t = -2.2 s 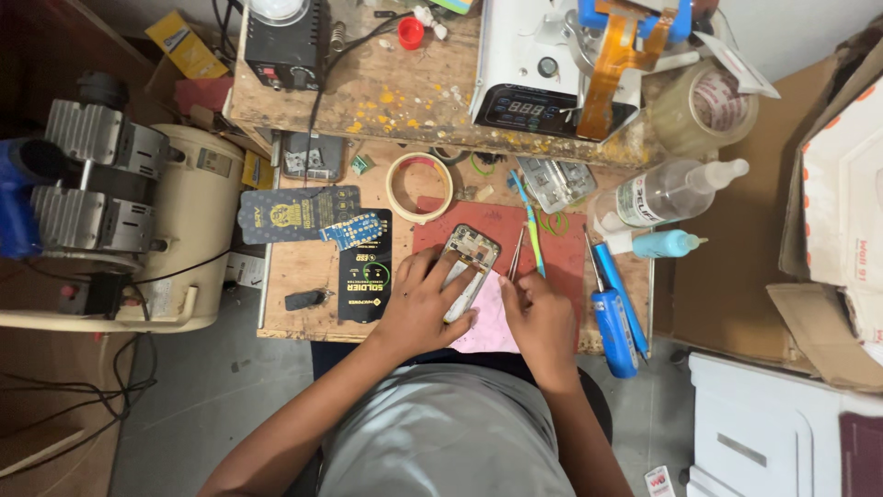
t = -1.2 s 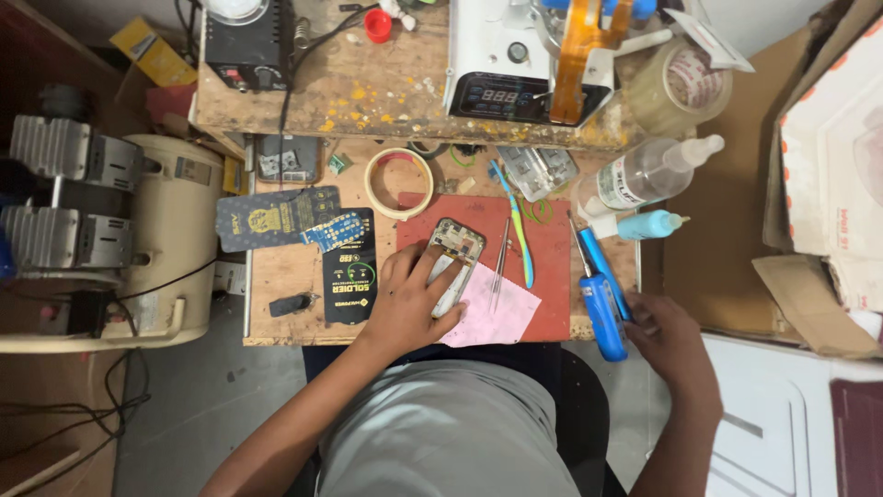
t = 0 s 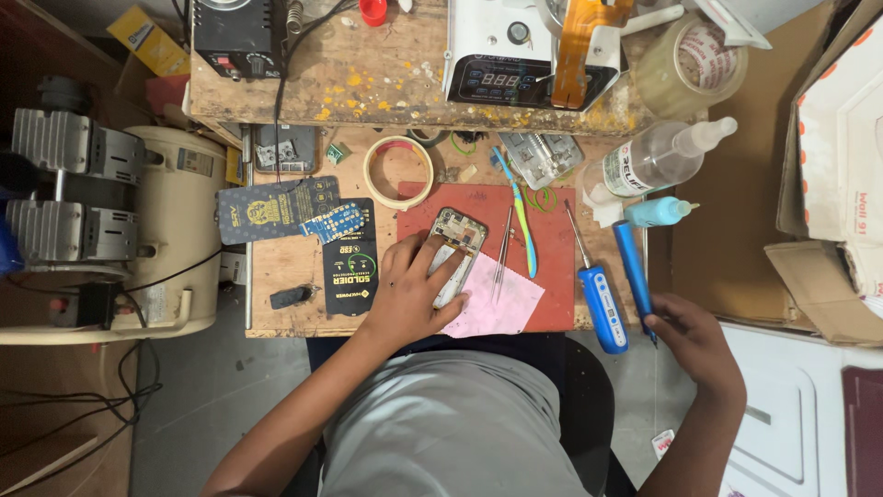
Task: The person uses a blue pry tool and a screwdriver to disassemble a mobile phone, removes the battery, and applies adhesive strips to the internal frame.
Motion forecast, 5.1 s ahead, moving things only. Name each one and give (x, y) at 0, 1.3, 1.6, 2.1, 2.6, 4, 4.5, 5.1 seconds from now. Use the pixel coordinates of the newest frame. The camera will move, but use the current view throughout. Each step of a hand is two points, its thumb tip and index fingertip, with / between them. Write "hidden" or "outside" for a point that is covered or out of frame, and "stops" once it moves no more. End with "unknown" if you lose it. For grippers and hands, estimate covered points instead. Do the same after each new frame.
blue pen-shaped electric screwdriver: (635, 276) (566, 340) (569, 341) (569, 341) (564, 336) (547, 330) (559, 331) (585, 329)
opened mobile phone: (451, 254) (437, 261) (437, 261) (437, 261) (437, 261) (438, 267) (440, 265) (443, 262)
left hand: (466, 297)/(461, 252) (478, 335)/(462, 328) (482, 337)/(454, 329) (457, 328)/(468, 322) (467, 326)/(457, 322) (435, 333)/(432, 328) (417, 304)/(410, 302) (436, 320)/(429, 296)
right hand: (648, 322)/(642, 305) (517, 344)/(532, 324) (518, 346)/(533, 324) (521, 344)/(534, 321) (518, 337)/(531, 317) (572, 313)/(523, 289) (568, 321)/(536, 296) (582, 304)/(563, 284)

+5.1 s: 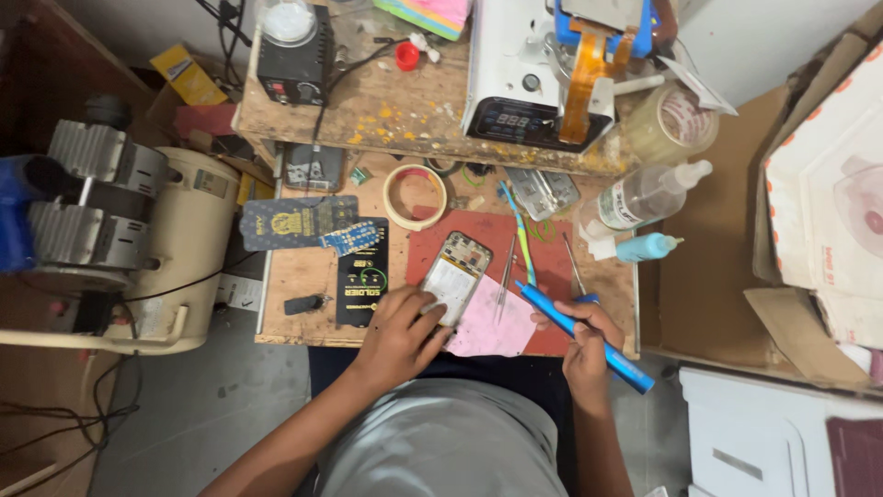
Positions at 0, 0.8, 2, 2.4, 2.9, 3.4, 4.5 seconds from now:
blue pen-shaped electric screwdriver: (585, 338) (677, 367) (602, 348) (604, 346) (600, 346) (609, 350) (579, 354)
blue-handled tool with metal shaft: (590, 302) (590, 302) (605, 316) (609, 313) (605, 313) (607, 314) (616, 327)
left hand: (445, 334)/(441, 310) (444, 319)/(437, 288) stops
right hand: (579, 324)/(560, 306) (676, 356)/(669, 331) (578, 334)/(595, 331) (581, 331)/(597, 327) (583, 335)/(594, 328) (590, 337)/(601, 331) (554, 334)/(570, 333)

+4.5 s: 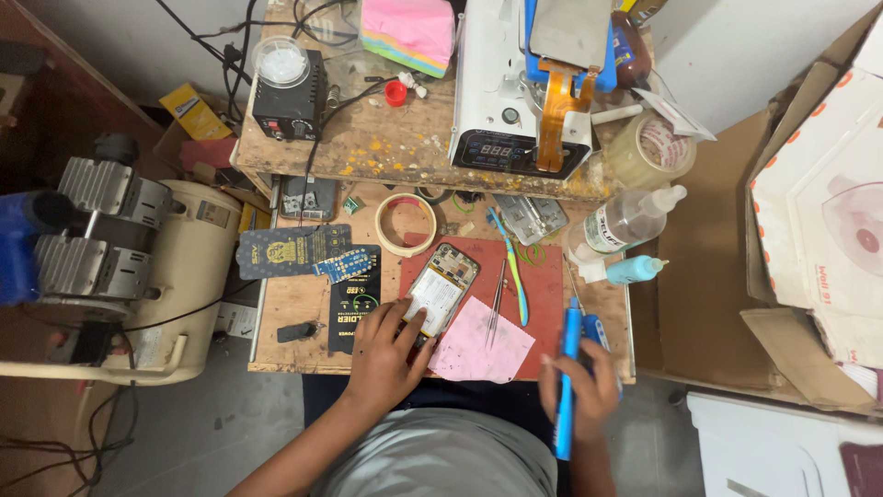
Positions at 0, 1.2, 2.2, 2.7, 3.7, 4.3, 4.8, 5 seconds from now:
blue pen-shaped electric screwdriver: (568, 378) (528, 373) (546, 334) (576, 326) (522, 277) (514, 276) stops
pink cleaning cloth: (481, 344) (477, 344) (510, 343) (497, 351) stops
right hand: (544, 358)/(558, 358) (502, 363)/(516, 361) (539, 332)/(537, 315) (564, 316)/(551, 319) (521, 290)/(512, 266) (511, 289)/(501, 270) (506, 292)/(498, 273) (502, 296)/(496, 275)

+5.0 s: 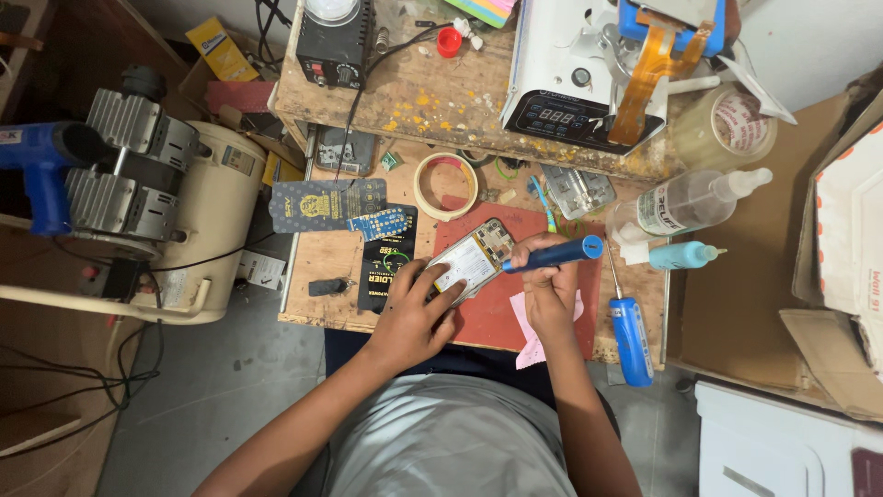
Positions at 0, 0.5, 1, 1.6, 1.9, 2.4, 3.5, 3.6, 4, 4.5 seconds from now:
blue pen-shaped electric screwdriver: (553, 255) (559, 253) (549, 254) (558, 258) (586, 256) (578, 250) (574, 237) stops
right hand: (544, 270)/(538, 247) (554, 265)/(546, 243) (539, 265)/(532, 249) (537, 267)/(538, 252) (566, 261)/(575, 243) (559, 256)/(568, 240) (553, 241)/(569, 226) stops

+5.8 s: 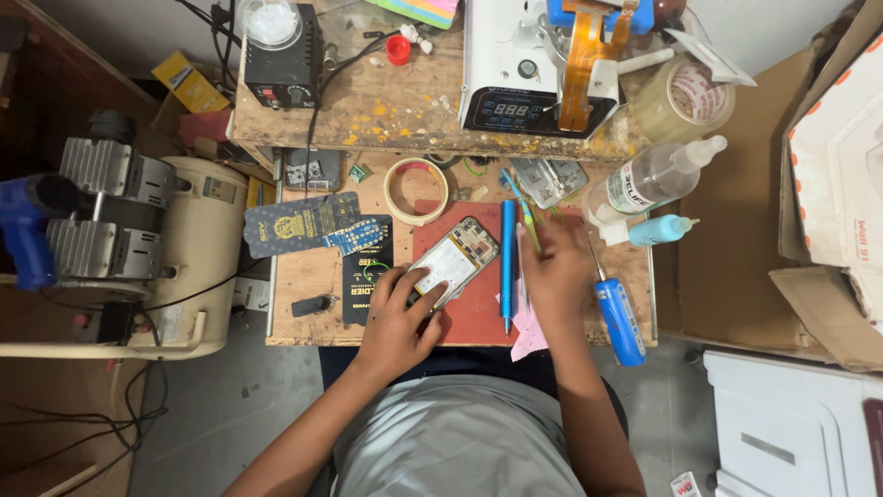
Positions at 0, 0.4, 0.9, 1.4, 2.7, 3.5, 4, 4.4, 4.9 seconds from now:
blue-handled tool with metal shaft: (620, 319) (620, 319) (620, 319) (611, 291) (645, 323) (612, 288) (602, 291) stops
right hand: (526, 233)/(541, 223) (567, 221)/(570, 189) (543, 231)/(534, 204) (595, 274)/(603, 259) (631, 333)/(644, 304) (594, 295)/(620, 261) (582, 296)/(612, 261) (583, 294)/(614, 255) (583, 292)/(610, 252)

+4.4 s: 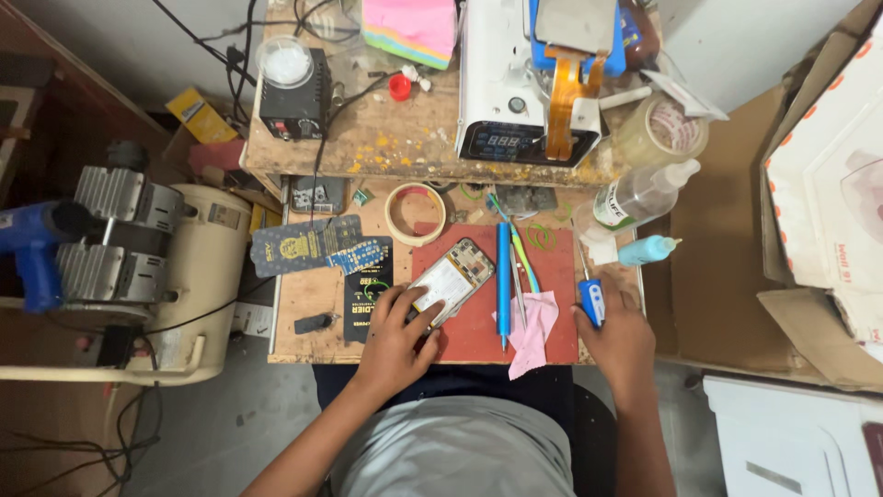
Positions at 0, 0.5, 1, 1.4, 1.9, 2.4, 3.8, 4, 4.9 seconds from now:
right hand: (575, 310)/(603, 271) (575, 307)/(599, 269) (571, 308)/(602, 271) (573, 278)/(595, 258) (515, 221)/(541, 181) (512, 212)/(549, 166) (445, 211)/(466, 159) (447, 217)/(462, 169) (493, 302)/(517, 306)

